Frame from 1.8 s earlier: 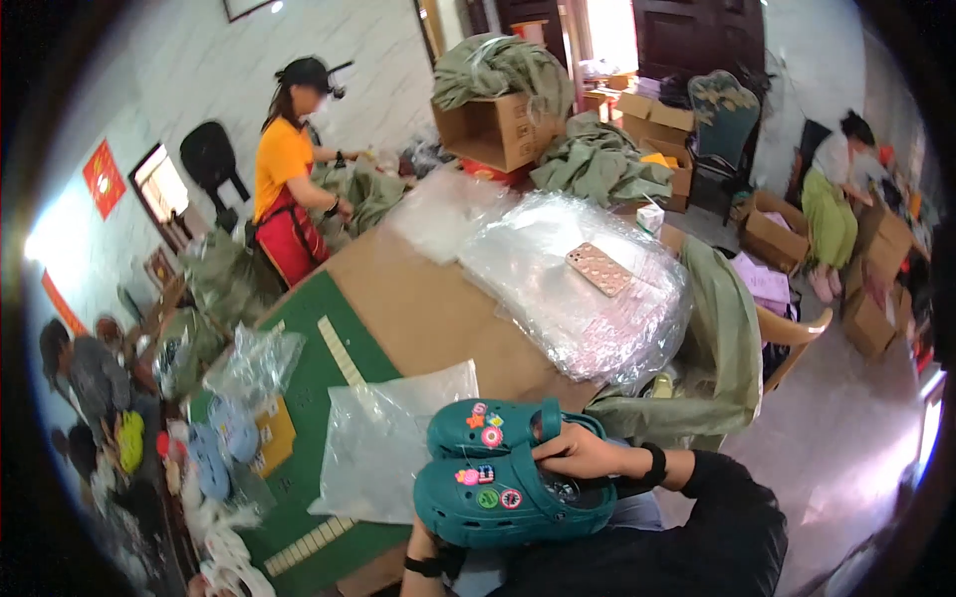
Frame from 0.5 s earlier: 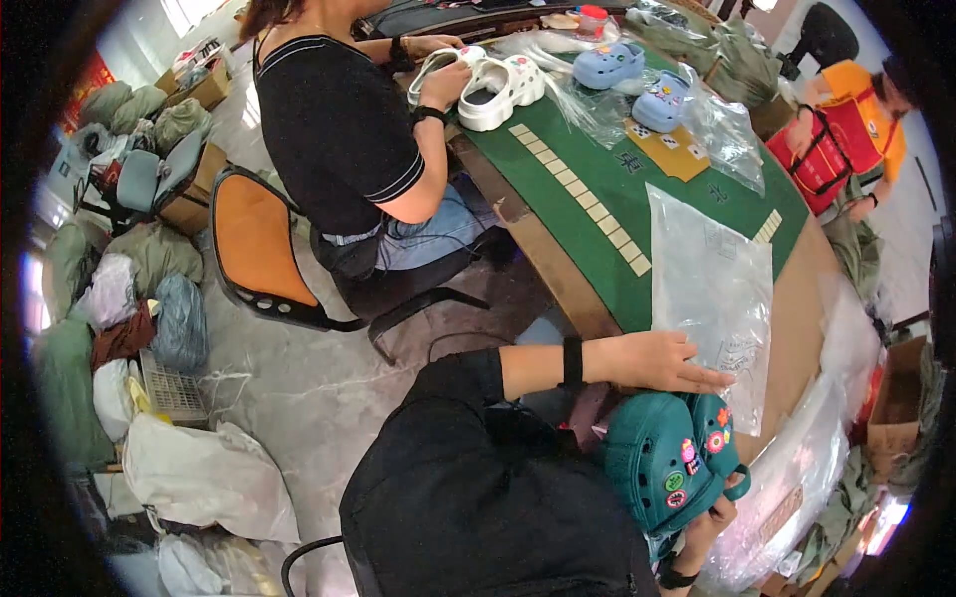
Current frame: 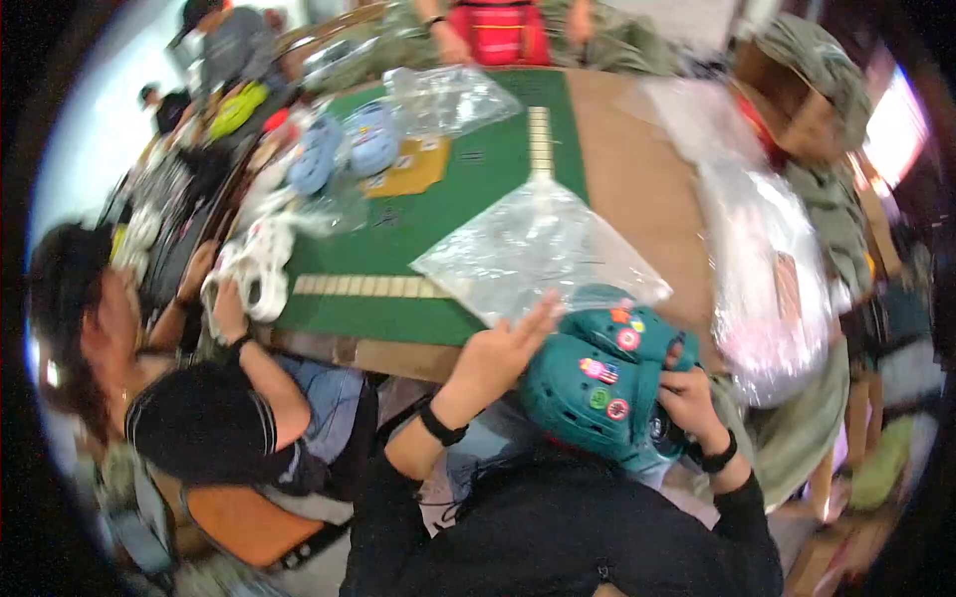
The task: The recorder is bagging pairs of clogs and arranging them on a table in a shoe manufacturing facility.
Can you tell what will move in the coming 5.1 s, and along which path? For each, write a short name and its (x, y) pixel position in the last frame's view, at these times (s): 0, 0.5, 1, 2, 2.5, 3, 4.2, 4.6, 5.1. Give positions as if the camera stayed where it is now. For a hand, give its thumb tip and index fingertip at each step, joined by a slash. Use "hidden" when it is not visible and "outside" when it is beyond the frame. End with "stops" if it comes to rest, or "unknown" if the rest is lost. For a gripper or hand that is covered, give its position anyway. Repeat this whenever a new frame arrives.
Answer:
pair of teal clogs: (609, 376) (617, 380) (626, 366) (611, 347) (616, 334) (607, 314) (594, 319) (597, 326) (601, 332)
clear plastic bag: (538, 257) (555, 262) (563, 261) (550, 253) (565, 250) (573, 242) (560, 239) (584, 248) (594, 256)
left hand: (520, 346)/(554, 312) (522, 358)/(560, 324) (517, 355)/(546, 334) (520, 353)/(534, 343) (545, 356)/(560, 344) (531, 323)/(541, 308) (551, 357)/(533, 318) (546, 347)/(538, 313) (547, 346)/(546, 319)
right hand: (657, 392)/(648, 380) (646, 395)/(642, 380) (651, 383)/(652, 364) (638, 369)/(644, 351) (633, 354)/(641, 338) (598, 344)/(602, 319) (653, 295)/(650, 277) (658, 321)/(663, 318) (664, 340)/(669, 327)

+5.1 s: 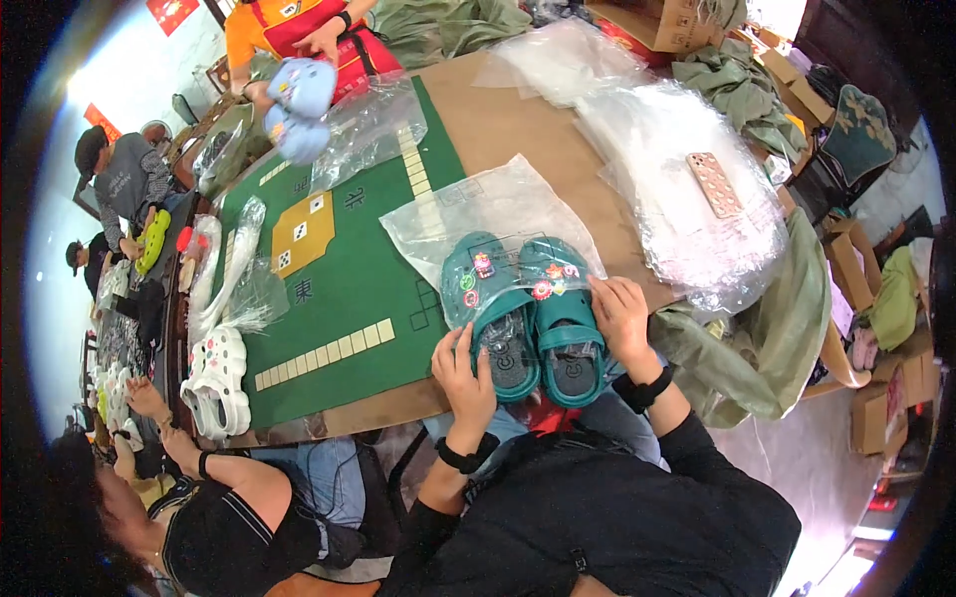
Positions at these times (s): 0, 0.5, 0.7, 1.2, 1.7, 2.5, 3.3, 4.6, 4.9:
pair of teal clogs: (523, 316) (511, 318) (501, 317) (492, 313) stops
clear plastic bag: (490, 246) (483, 242) (472, 247) (459, 240) (460, 243) (464, 242) (464, 242) (462, 244) (454, 237)
left hand: (481, 350)/(467, 326) (474, 353)/(464, 330) (462, 351)/(451, 327) (460, 351)/(440, 327) (444, 354)/(437, 337) (596, 433)/(587, 373) (606, 426)/(602, 391) (483, 361)/(480, 337) (481, 355)/(441, 334)
right hand: (595, 295)/(593, 281) (580, 288)/(587, 284) (568, 283)/(574, 280) (563, 309)/(559, 292) (565, 343)/(560, 288) (631, 307)/(599, 292) (534, 311)/(527, 292) (488, 297)/(491, 289) (502, 335)/(497, 327)

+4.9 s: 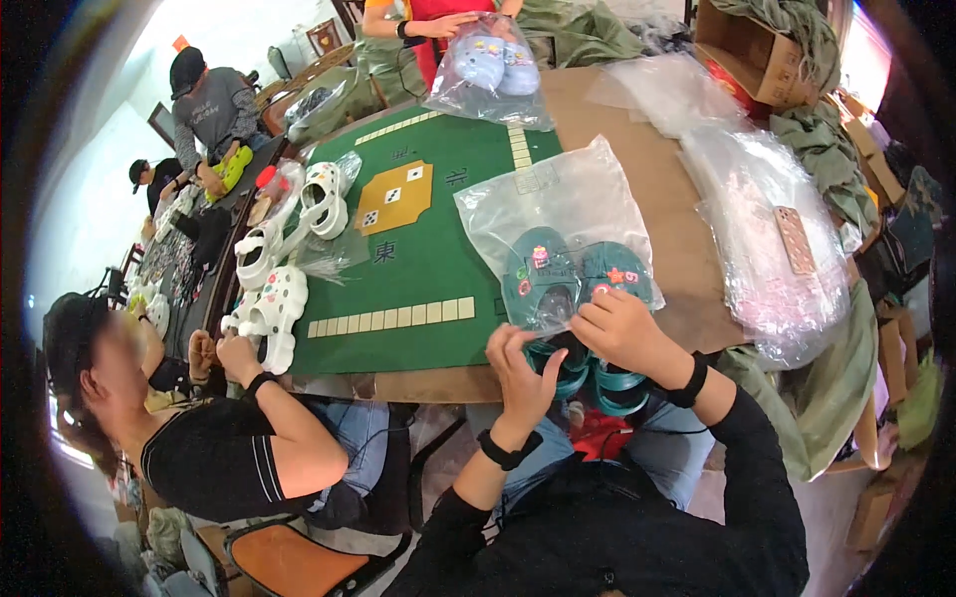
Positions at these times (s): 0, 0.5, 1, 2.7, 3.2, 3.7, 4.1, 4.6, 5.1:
pair of teal clogs: (575, 310) (575, 314) (575, 314) (585, 293) (592, 281) (601, 273) (593, 251) (586, 234) (586, 234)
clear plastic bag: (556, 231) (554, 235) (556, 243) (566, 249) (566, 246) (570, 250) stops
left hand: (557, 351)/(526, 320) (508, 339)/(502, 333) (502, 362)/(499, 347) (537, 371)/(500, 331) (565, 384)/(537, 362) (608, 383)/(611, 353) (612, 331)/(616, 293) (557, 367)/(552, 342) (563, 347)/(556, 322)
right hand: (585, 334)/(583, 325) (636, 340)/(632, 314) (652, 325)/(651, 303) (616, 404)/(661, 314) (616, 381)/(653, 311) (637, 328)/(644, 319) (643, 333)/(648, 337) stops

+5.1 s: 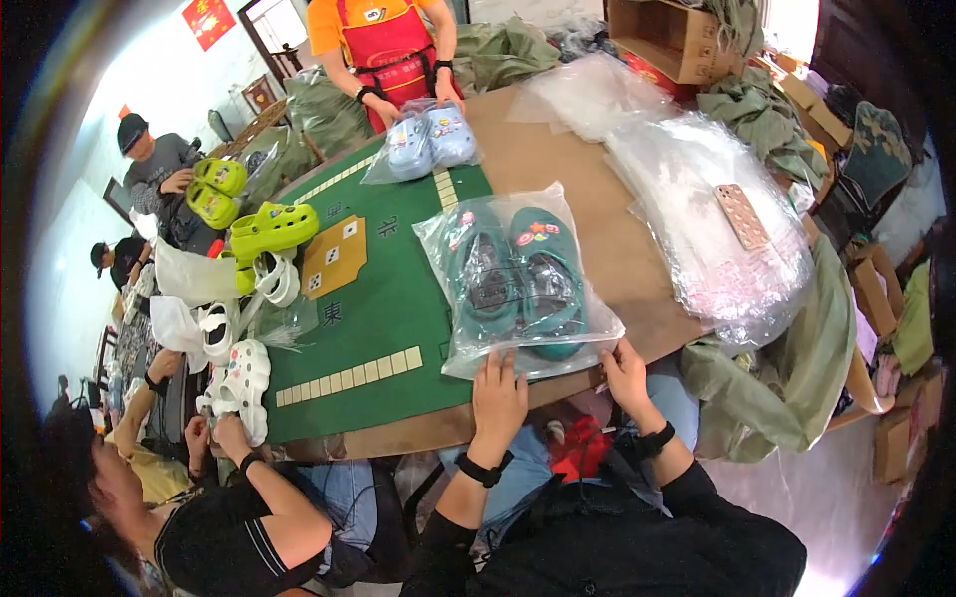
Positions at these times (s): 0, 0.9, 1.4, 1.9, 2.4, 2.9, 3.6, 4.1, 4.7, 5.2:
pair of teal clogs: (515, 281) (515, 281) (515, 281) (515, 281) (500, 273) (446, 332) (474, 337) (517, 231) (460, 132) (460, 132)
clear plastic bag: (515, 284) (506, 286) (506, 276) (508, 276) (505, 283) (440, 347) (457, 347) (499, 234) (458, 127) (458, 127)
left hand: (521, 378)/(508, 354) (532, 388)/(519, 356) (521, 378)/(519, 357) (533, 384)/(523, 352) (511, 394)/(511, 377) (358, 387)/(351, 378) (392, 390)/(412, 376) (461, 381)/(444, 354) (494, 388)/(472, 357) (500, 385)/(479, 353)
right hand: (601, 353)/(605, 345) (568, 351)/(570, 343) (556, 346)/(561, 308) (560, 346)/(561, 301) (588, 335)/(597, 294) (590, 324)/(595, 304) (509, 289)/(504, 313) (570, 231)/(563, 243) (464, 179)/(464, 182) (508, 395)/(487, 373)

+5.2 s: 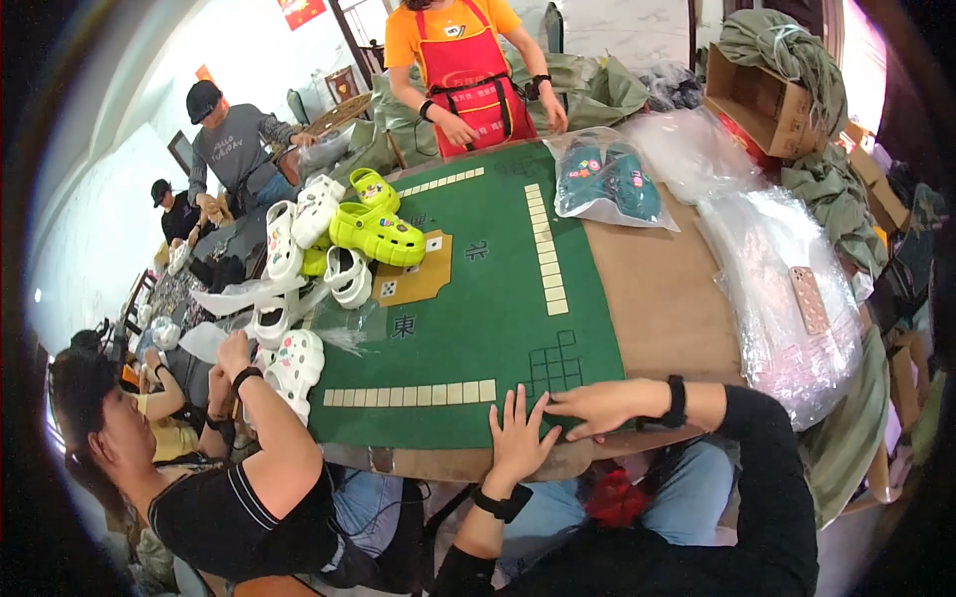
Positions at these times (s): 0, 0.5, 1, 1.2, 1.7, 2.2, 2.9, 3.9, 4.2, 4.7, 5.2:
white clog with charms: (347, 276) (347, 276) (347, 276) (347, 276) (347, 276) (347, 276) (347, 276) (347, 276) (347, 276) (354, 284) (325, 245)
white clog with charms: hidden hidden hidden hidden hidden hidden hidden hidden hidden (333, 262) (295, 272)
right hand: (568, 441)/(549, 415) (648, 441)/(651, 403) (646, 414)/(653, 394) (640, 405)/(644, 390) (640, 409)/(644, 395) (641, 410)/(647, 391) (648, 405)/(656, 383) (467, 321)/(455, 302) (351, 319)/(344, 285) (340, 283)/(353, 270) (306, 225)/(330, 215)

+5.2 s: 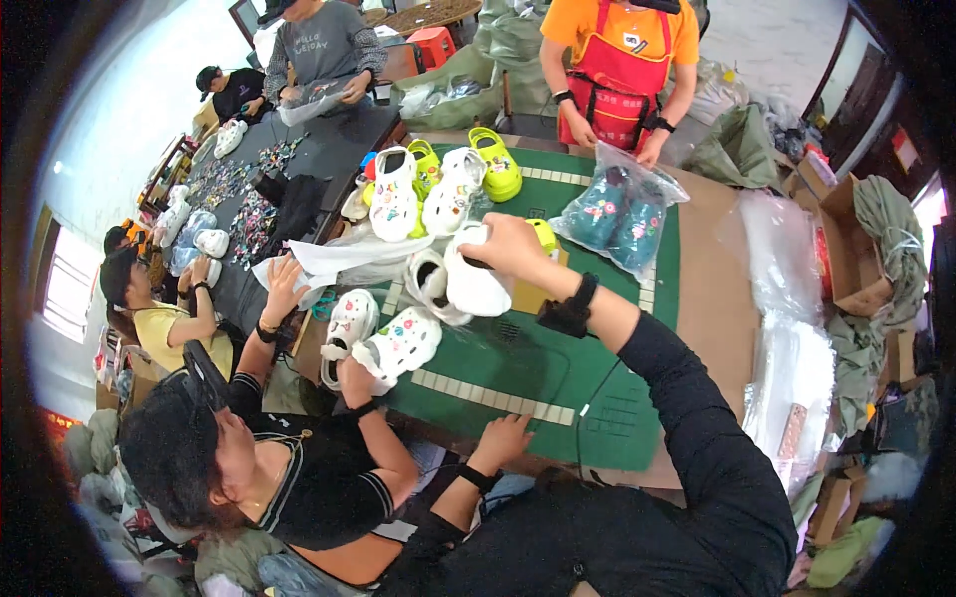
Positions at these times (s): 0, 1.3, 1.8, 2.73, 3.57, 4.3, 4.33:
white clog with charms: (476, 273) (682, 315) stops
white clog with charms: (433, 285) (589, 343) (604, 345) stops
white clog with colorful charms: (397, 346) (397, 346) (397, 346) (547, 401) (538, 397) hidden hidden
clear plastic bag: hidden hidden hidden (589, 297) (654, 317) (740, 230) (740, 225)
clear plastic bag: hidden hidden hidden hidden (534, 294) (563, 356) (570, 357)
left hand: (531, 434)/(528, 416) (565, 441)/(565, 420) (554, 443)/(551, 429) (536, 453)/(529, 430) (528, 325)/(511, 321) (580, 409)/(569, 389) (581, 412)/(572, 394)
right hand: (463, 251)/(484, 236) (613, 340)/(614, 323) (571, 387)/(572, 367) (554, 434)/(538, 414) (632, 364)/(633, 343) (726, 238)/(731, 210) (723, 241)/(726, 213)

